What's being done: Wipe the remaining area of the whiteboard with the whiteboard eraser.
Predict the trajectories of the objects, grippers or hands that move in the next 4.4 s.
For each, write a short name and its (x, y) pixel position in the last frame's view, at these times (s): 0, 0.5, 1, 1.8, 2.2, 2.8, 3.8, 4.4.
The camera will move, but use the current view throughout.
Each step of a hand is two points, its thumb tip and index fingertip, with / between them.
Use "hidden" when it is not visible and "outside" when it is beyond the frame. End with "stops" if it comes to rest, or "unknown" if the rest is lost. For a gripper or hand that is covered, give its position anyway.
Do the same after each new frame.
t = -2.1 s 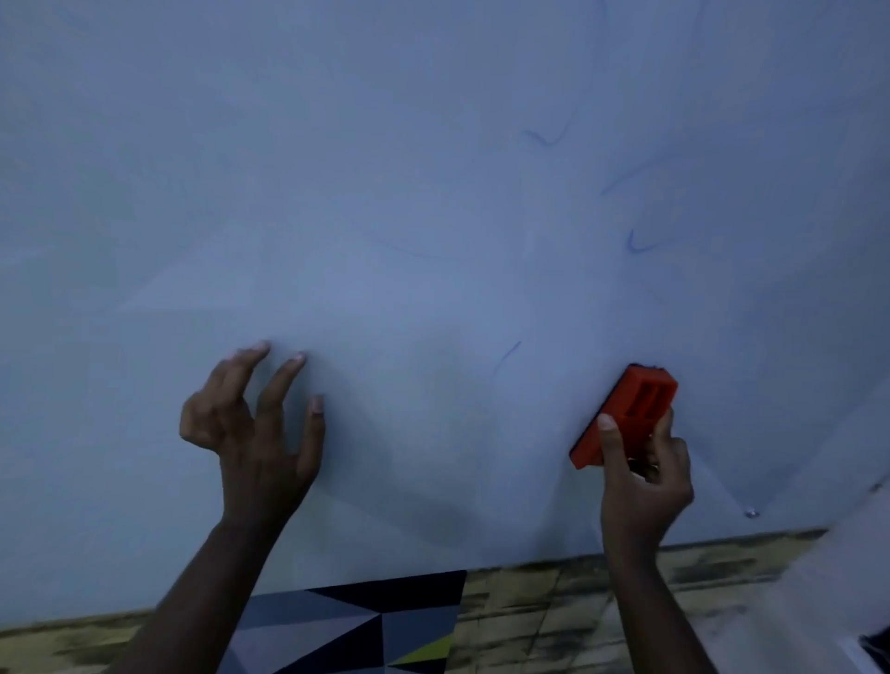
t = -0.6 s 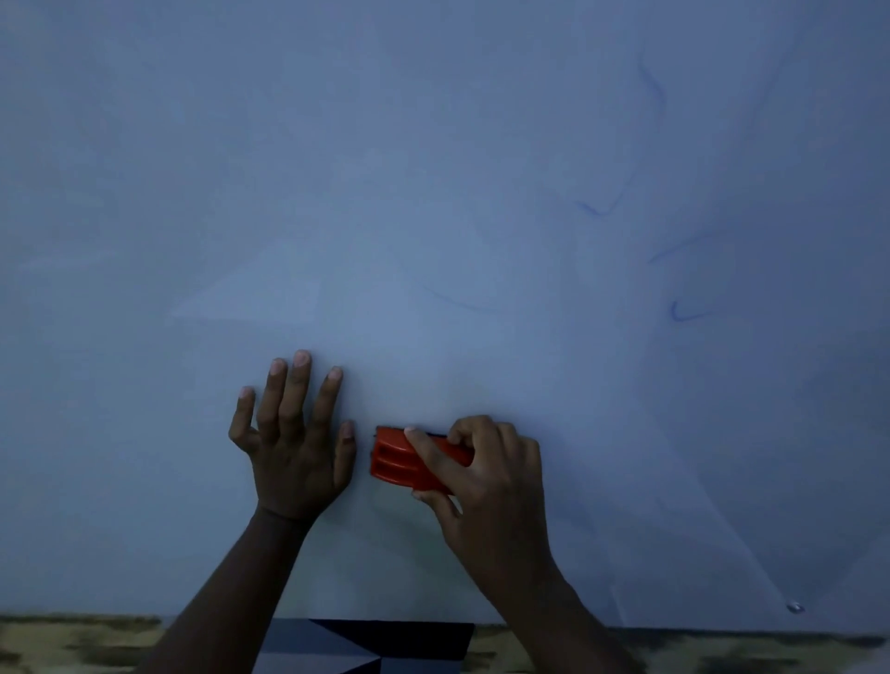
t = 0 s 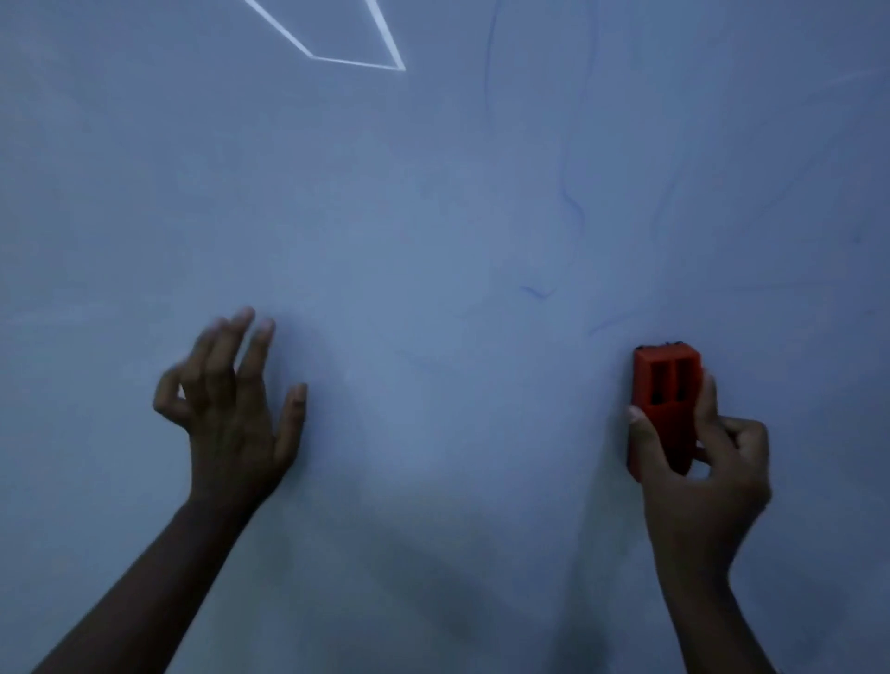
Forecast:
red whiteboard eraser: (665, 413) (360, 407) (638, 339) (413, 277) (680, 206) (342, 105) outside outside
left hand: (283, 369)/(244, 313) (254, 314)/(206, 244) (253, 319)/(207, 253) (247, 256)/(219, 201) (291, 135)/(244, 37) (287, 155)/(239, 52) outside outside
right hand: (628, 416)/(704, 373) (345, 437)/(345, 368) (612, 334)/(685, 297) (407, 293)/(446, 215) (664, 177)/(742, 152) (312, 109)/(380, 36) (379, 3)/outside outside

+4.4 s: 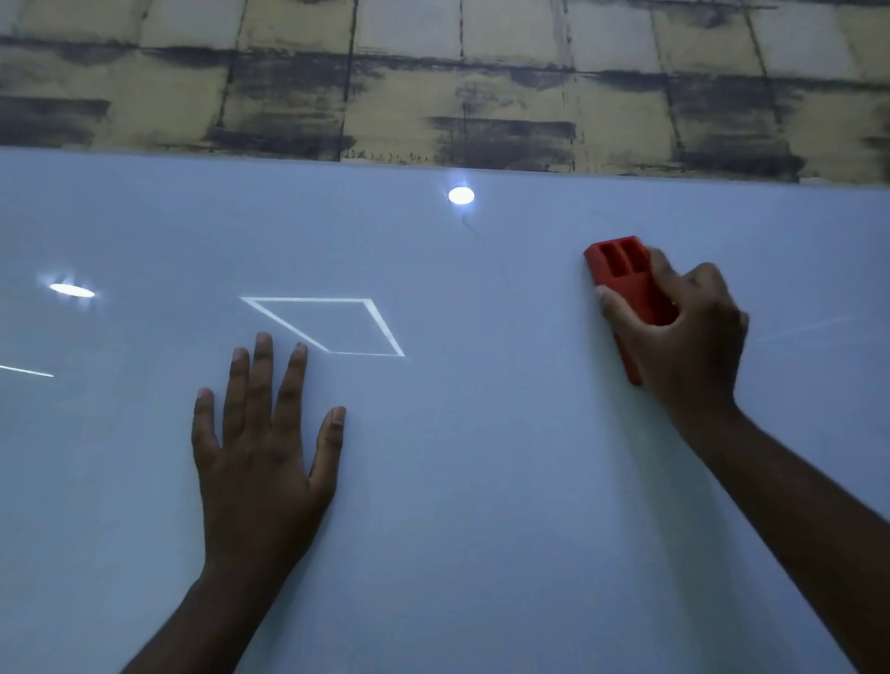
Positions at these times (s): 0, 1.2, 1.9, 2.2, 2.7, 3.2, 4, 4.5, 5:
red whiteboard eraser: (634, 303) (585, 194) (430, 211) (695, 221) (706, 235) (614, 238) (590, 317) (802, 260) (650, 390)
left hand: (323, 416)/(284, 349) (331, 304)/(301, 243) (317, 314)/(289, 253) (426, 332)/(420, 275) (521, 344)/(492, 278) (522, 346)/(492, 279) (526, 387)/(493, 317) (521, 393)/(495, 324) (529, 425)/(492, 351)
right hand: (608, 288)/(657, 243) (568, 177)/(618, 158) (409, 214)/(445, 170) (689, 205)/(736, 188) (694, 225)/(729, 200) (618, 233)/(648, 189) (589, 323)/(619, 267) (796, 255)/(837, 220) (644, 411)/(664, 352)

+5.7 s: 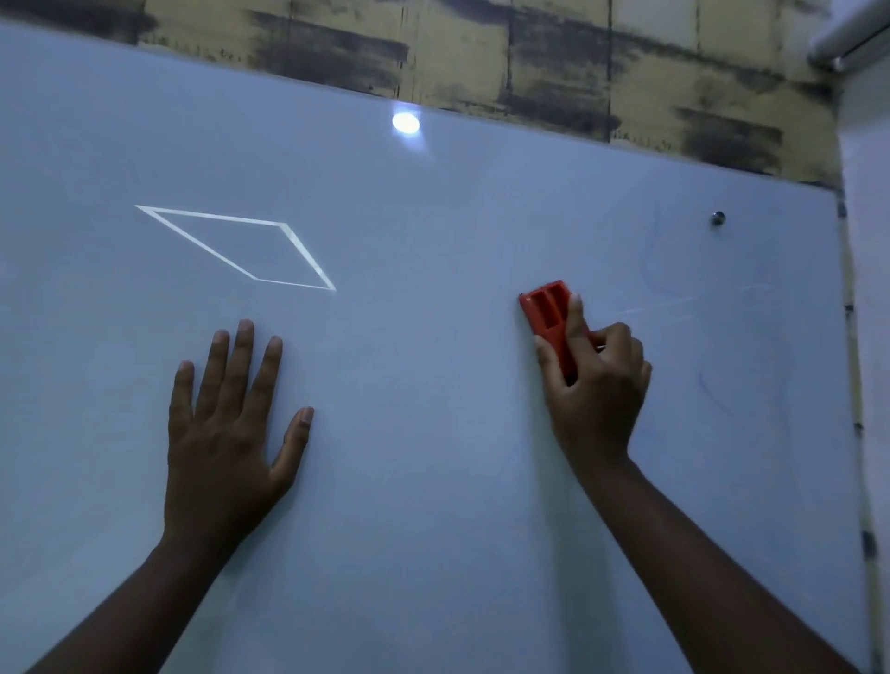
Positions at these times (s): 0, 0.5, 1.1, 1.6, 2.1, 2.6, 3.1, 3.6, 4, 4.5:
red whiteboard eraser: (559, 331) (439, 473) (484, 509) (475, 552) (516, 592) outside outside outside outside outside
left hand: (294, 410)/(259, 340) (294, 441)/(259, 370) (292, 465)/(255, 400) (287, 505)/(258, 441) (287, 521)/(259, 459) (286, 567)/(259, 506) outside/(275, 617) outside/(288, 663) outside outside
right hand: (551, 338)/(584, 297) (445, 492)/(454, 430) (457, 558)/(486, 495) (461, 591)/(490, 525) (486, 643)/(522, 584) outside outside outside outside outside

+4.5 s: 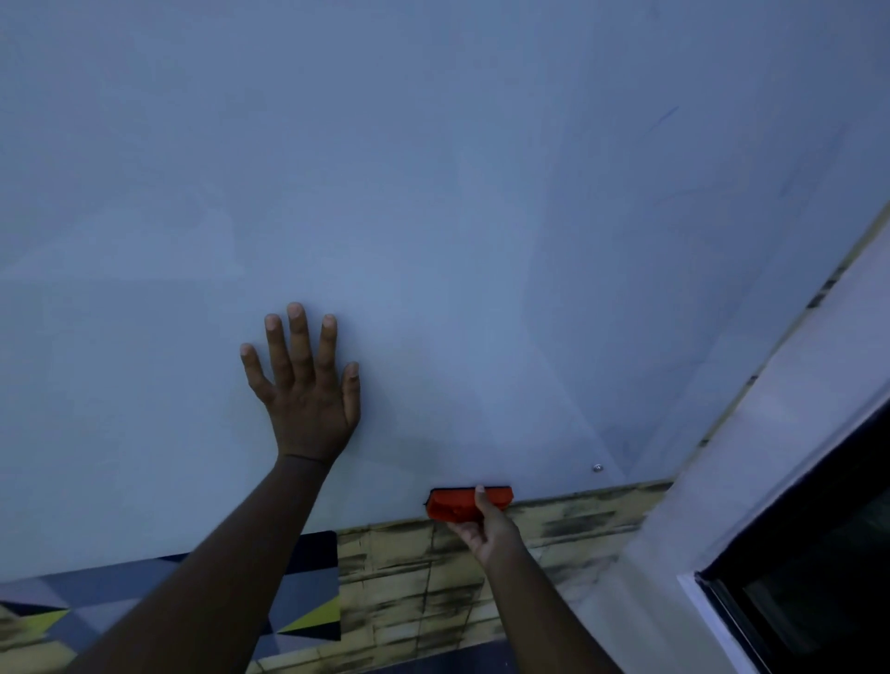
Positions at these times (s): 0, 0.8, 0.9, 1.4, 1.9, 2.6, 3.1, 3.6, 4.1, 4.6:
red whiteboard eraser: (469, 503) (503, 421) (485, 448) (503, 498) (501, 399) (602, 410) (559, 449) (574, 467) (601, 451) (644, 469)
left hand: (346, 360)/(313, 313) (367, 434)/(328, 388) (363, 442)/(330, 396) (350, 471)/(327, 426) (366, 503)/(358, 470) (434, 445)/(429, 406) (456, 447)/(451, 387) (475, 456)/(455, 391) (491, 469)/(461, 419) (509, 466)/(515, 377)
right hand: (472, 496)/(470, 506) (508, 415)/(499, 437) (495, 437)/(488, 457) (510, 486)/(506, 503) (492, 417)/(517, 378) (594, 410)/(601, 410) (565, 435)/(555, 449) (570, 461)/(567, 484) (606, 443)/(599, 459) (659, 459)/(648, 478)

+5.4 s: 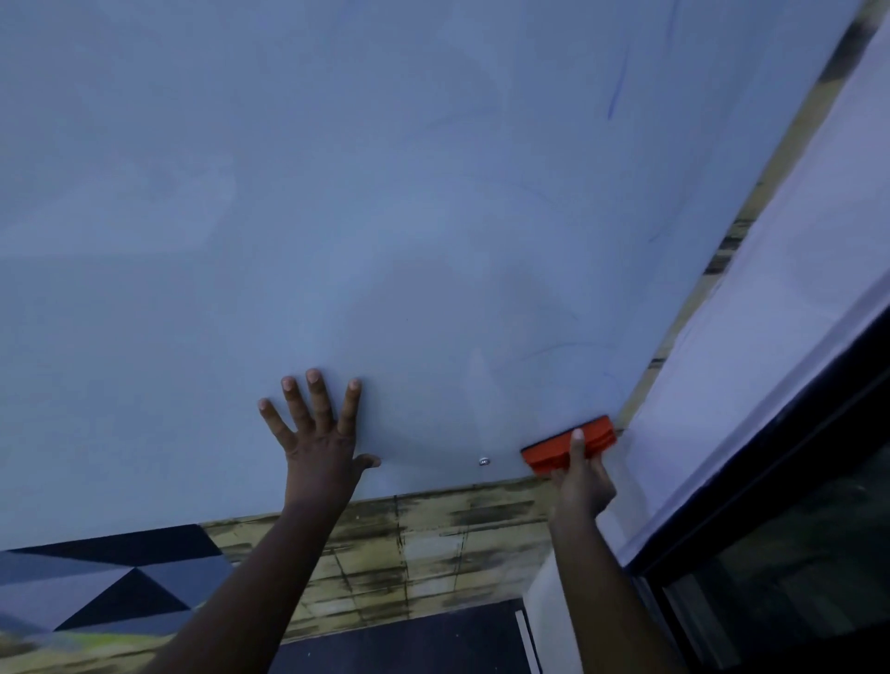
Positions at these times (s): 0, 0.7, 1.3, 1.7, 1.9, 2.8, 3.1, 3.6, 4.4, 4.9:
red whiteboard eraser: (569, 445) (563, 346) (358, 283) (603, 169) (525, 139) outside (314, 214) outside (243, 273) outside
left hand: (373, 471)/(347, 366) (350, 417)/(324, 368) (233, 217)/(167, 137) (240, 231)/(175, 151) (240, 233)/(176, 151) (189, 168)/(132, 91) (70, 46)/outside (95, 82)/outside (102, 92)/outside outside
right hand: (577, 429)/(572, 439) (550, 342)/(584, 339) (334, 311)/(369, 241) (579, 163)/(661, 125) (494, 154)/(569, 102) outside (308, 229)/(292, 144) outside (233, 254)/(186, 209) unknown

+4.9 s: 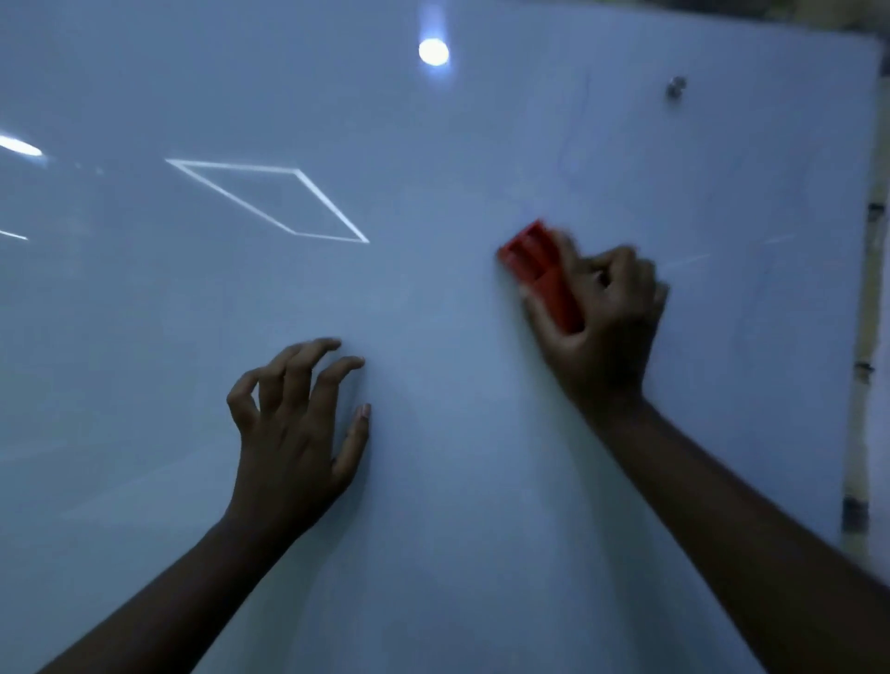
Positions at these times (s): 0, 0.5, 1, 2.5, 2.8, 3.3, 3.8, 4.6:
red whiteboard eraser: (549, 281) (398, 440) (591, 188) (393, 57) (484, 29) (596, 102) (607, 208) (640, 314)
left hand: (355, 407)/(343, 361) (349, 295)/(324, 232) (350, 297)/(328, 234) (372, 186)/(343, 118) (369, 185)/(343, 117) (379, 201)/(346, 131) (456, 245)/(444, 178) (491, 308)/(489, 242)
right hand: (538, 282)/(578, 226) (397, 442)/(384, 391) (579, 192)/(620, 139) (378, 87)/(406, 13) (471, 59)/outside (564, 130)/(608, 70) (595, 232)/(626, 164) (635, 329)/(656, 281)

